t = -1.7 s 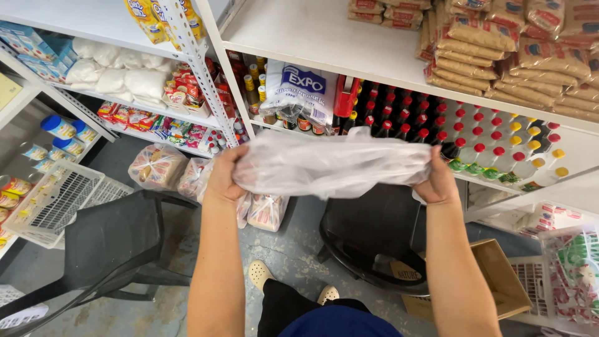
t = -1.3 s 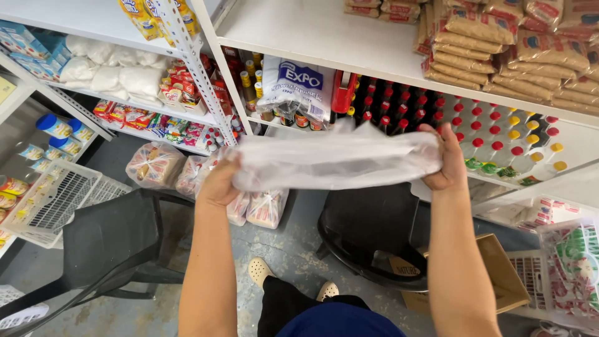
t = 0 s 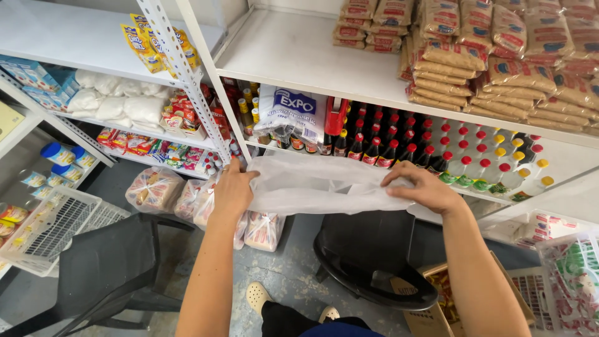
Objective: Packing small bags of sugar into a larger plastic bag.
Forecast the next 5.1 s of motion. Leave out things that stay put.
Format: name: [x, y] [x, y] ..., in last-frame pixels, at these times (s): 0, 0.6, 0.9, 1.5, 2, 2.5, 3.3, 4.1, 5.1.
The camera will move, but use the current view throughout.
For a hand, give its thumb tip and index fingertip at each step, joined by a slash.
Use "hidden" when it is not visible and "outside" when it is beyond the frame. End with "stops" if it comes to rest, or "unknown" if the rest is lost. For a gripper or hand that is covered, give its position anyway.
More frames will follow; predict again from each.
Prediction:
translucent white plastic bag: [328, 186] [314, 167] [280, 124] [252, 121] [269, 19] [302, 40] [306, 49] [313, 62] [307, 66]
left hand: [244, 184]/[258, 175] [244, 155]/[237, 142] [217, 132]/[211, 99] [202, 132]/[207, 92] [218, 43]/outside [242, 54]/[245, 8] [272, 65]/[301, 30] [286, 84]/[305, 68] [292, 75]/[296, 78]
right hand: [394, 186]/[389, 183] [397, 160]/[377, 138] [368, 121]/[357, 97] [318, 133]/[312, 98] [336, 44]/outside [293, 63]/[286, 62] [309, 83]/[299, 85] [313, 87]/[306, 69] [329, 24]/[333, 7]

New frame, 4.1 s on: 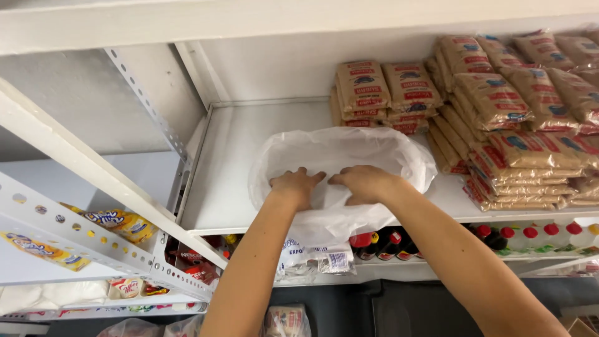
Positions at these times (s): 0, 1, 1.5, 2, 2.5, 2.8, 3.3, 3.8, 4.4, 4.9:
translucent white plastic bag: [342, 176] [329, 177] [329, 177] [339, 179] [334, 213] [334, 213] [325, 216] [336, 184] [323, 190] [315, 183]
brown sugar packet with red label: [362, 86] [362, 86] [357, 77] [404, 85] [359, 291] [355, 266] [338, 169] [314, 202] [286, 203] [280, 196]
left hand: [306, 209]/[322, 176] [309, 191]/[312, 190] [309, 190]/[312, 189] [310, 182]/[317, 180] [335, 310]/[346, 284] [354, 312]/[329, 271] [280, 196]/[276, 186] [269, 227]/[269, 211] [267, 246]/[254, 206] [273, 234]/[251, 194]
right hand: [353, 210]/[328, 181] [338, 111]/[334, 87] [360, 111]/[341, 97] [430, 91]/[453, 60] [413, 265]/[384, 246] [360, 311]/[355, 248] [343, 173]/[342, 140] [306, 183]/[303, 191] [281, 184]/[290, 186] [280, 216]/[277, 171]

